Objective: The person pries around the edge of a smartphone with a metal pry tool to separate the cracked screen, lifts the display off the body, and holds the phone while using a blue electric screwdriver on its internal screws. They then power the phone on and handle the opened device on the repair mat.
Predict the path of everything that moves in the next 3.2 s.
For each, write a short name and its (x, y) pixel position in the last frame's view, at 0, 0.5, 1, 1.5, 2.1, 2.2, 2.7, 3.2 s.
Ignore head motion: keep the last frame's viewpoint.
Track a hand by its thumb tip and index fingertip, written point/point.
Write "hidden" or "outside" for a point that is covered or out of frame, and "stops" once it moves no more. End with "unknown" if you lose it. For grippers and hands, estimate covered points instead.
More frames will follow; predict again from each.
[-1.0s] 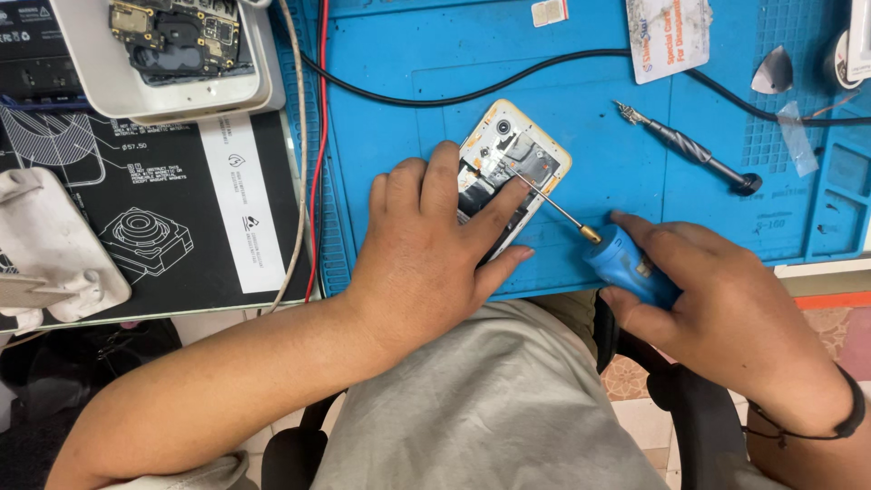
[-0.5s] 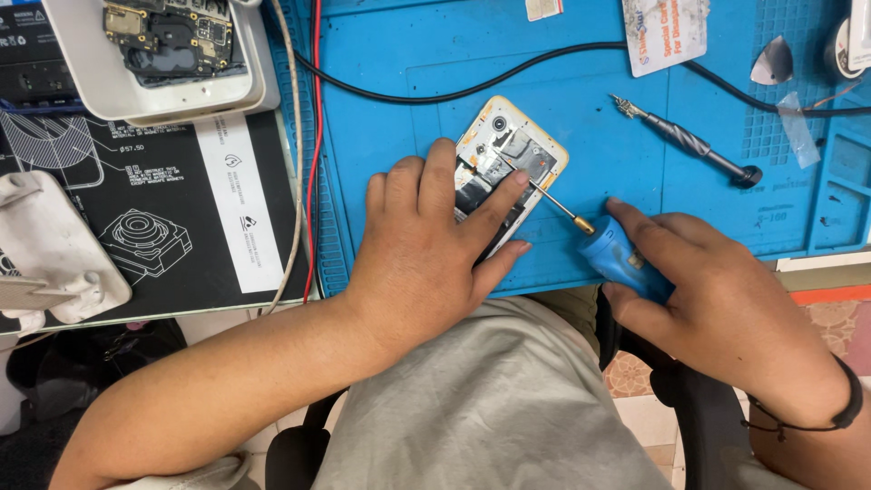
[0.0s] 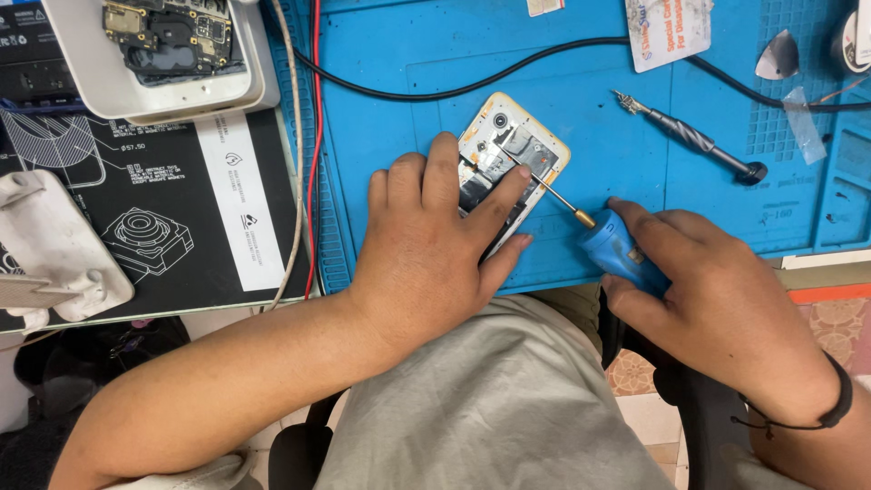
blue electric screwdriver: (614, 246) (613, 246) (611, 248) (615, 248) (615, 246) (615, 246) (632, 242) (633, 241)
left hand: (519, 242)/(524, 175) (518, 238)/(528, 173) (518, 236)/(528, 172) (516, 235)/(530, 172) (514, 233)/(536, 164) stops
right hand: (610, 288)/(613, 204) (607, 286)/(616, 200) (604, 287)/(620, 199) (608, 289)/(618, 203) (610, 288)/(630, 200) (610, 287)/(632, 199) (632, 283)/(640, 192) (629, 282)/(651, 190)

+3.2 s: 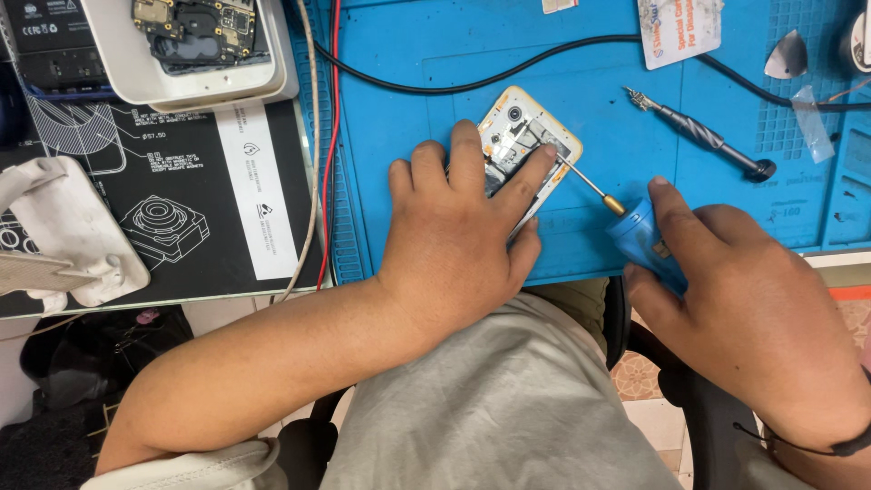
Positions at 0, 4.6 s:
opened white smartphone: (512, 167) (398, 139)
left hand: (526, 225)/(552, 150) (370, 179)/(399, 87)

